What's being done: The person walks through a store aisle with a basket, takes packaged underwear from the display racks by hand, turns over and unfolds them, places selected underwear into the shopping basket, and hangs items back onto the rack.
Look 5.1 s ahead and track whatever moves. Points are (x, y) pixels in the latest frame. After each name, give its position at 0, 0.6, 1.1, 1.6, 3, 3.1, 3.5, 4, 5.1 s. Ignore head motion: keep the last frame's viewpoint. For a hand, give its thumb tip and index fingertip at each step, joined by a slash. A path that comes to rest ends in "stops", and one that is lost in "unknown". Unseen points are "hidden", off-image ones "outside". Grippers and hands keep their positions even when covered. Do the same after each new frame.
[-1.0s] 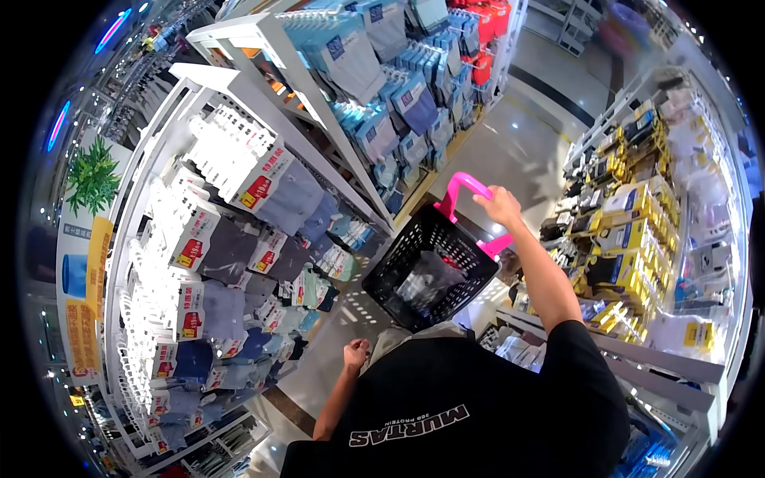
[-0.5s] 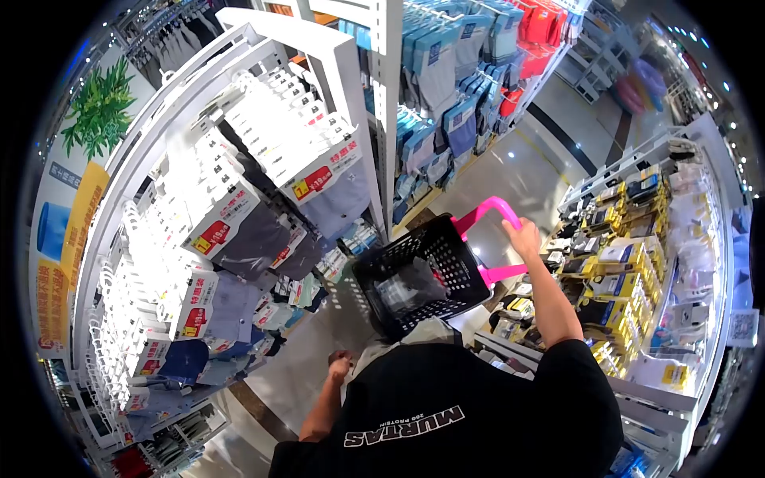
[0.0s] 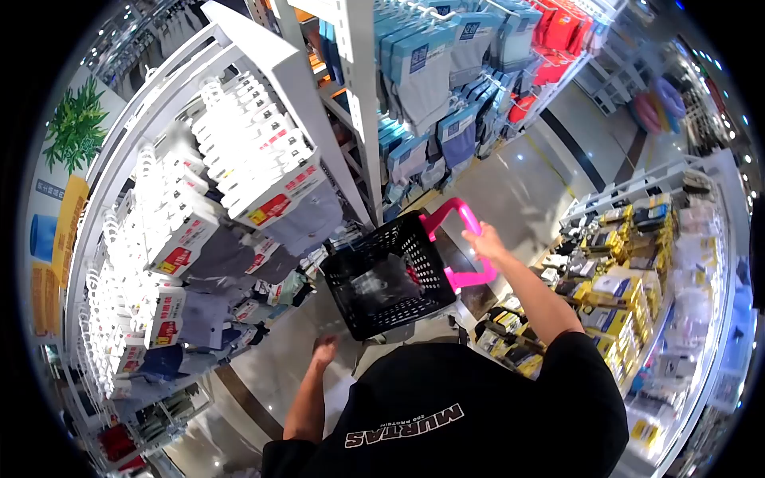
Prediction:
black shopping basket with pink handle: (386, 276) (377, 283) (378, 279) (376, 278) (399, 273) (401, 275) stops
gray underwear pack with blue header: hidden hidden hidden hidden (537, 105) (542, 107) (550, 102) (566, 109) (539, 114)
left hand: (339, 338)/(338, 338) (471, 282)/(461, 284) (477, 274)/(473, 275) (473, 261)/(466, 258) (509, 207)/(495, 208) (510, 207)/(495, 207) (530, 153)/(514, 150) (553, 112)/(550, 115) (533, 124)/(527, 126)
right hand: (464, 234)/(470, 232) (454, 241)/(454, 238) (457, 237)/(457, 238) (459, 237)/(458, 237) (528, 102)/(521, 101) (531, 99)/(524, 98) (533, 94)/(527, 100) (542, 106)/(531, 102) (546, 136)/(531, 124)

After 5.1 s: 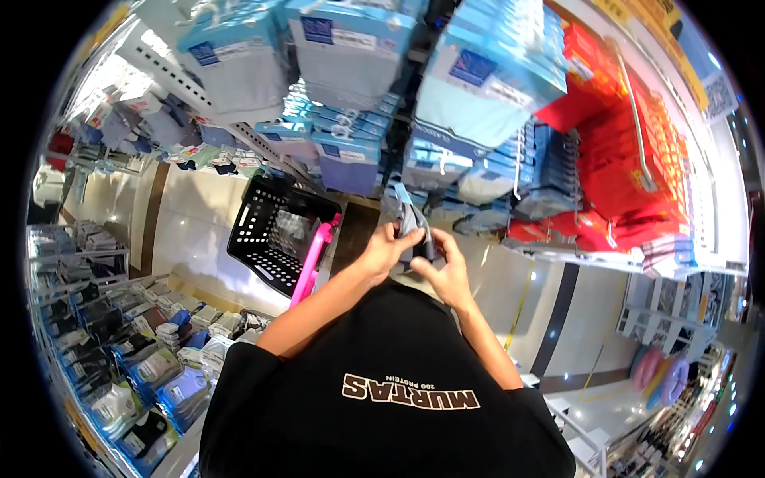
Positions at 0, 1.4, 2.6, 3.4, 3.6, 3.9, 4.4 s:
gray underwear pack with blue header: (409, 225) (418, 231) (413, 185) stops
blue-purple underwear pack with blue header: (349, 165) (349, 165) (358, 172) (395, 224) (409, 244) (410, 242) (374, 207)
left hand: (421, 233)/(421, 230) (388, 249)/(390, 242) (338, 167)/(332, 158) (365, 210)/(377, 207) (381, 220)/(392, 219) (381, 216)/(393, 215) (350, 188)/(356, 183)
right hand: (415, 259)/(427, 233) (463, 214)/(464, 203) (435, 249)/(438, 242) (404, 261)/(404, 245) (410, 249)/(409, 241) (408, 260)/(407, 245) (383, 281)/(381, 260)

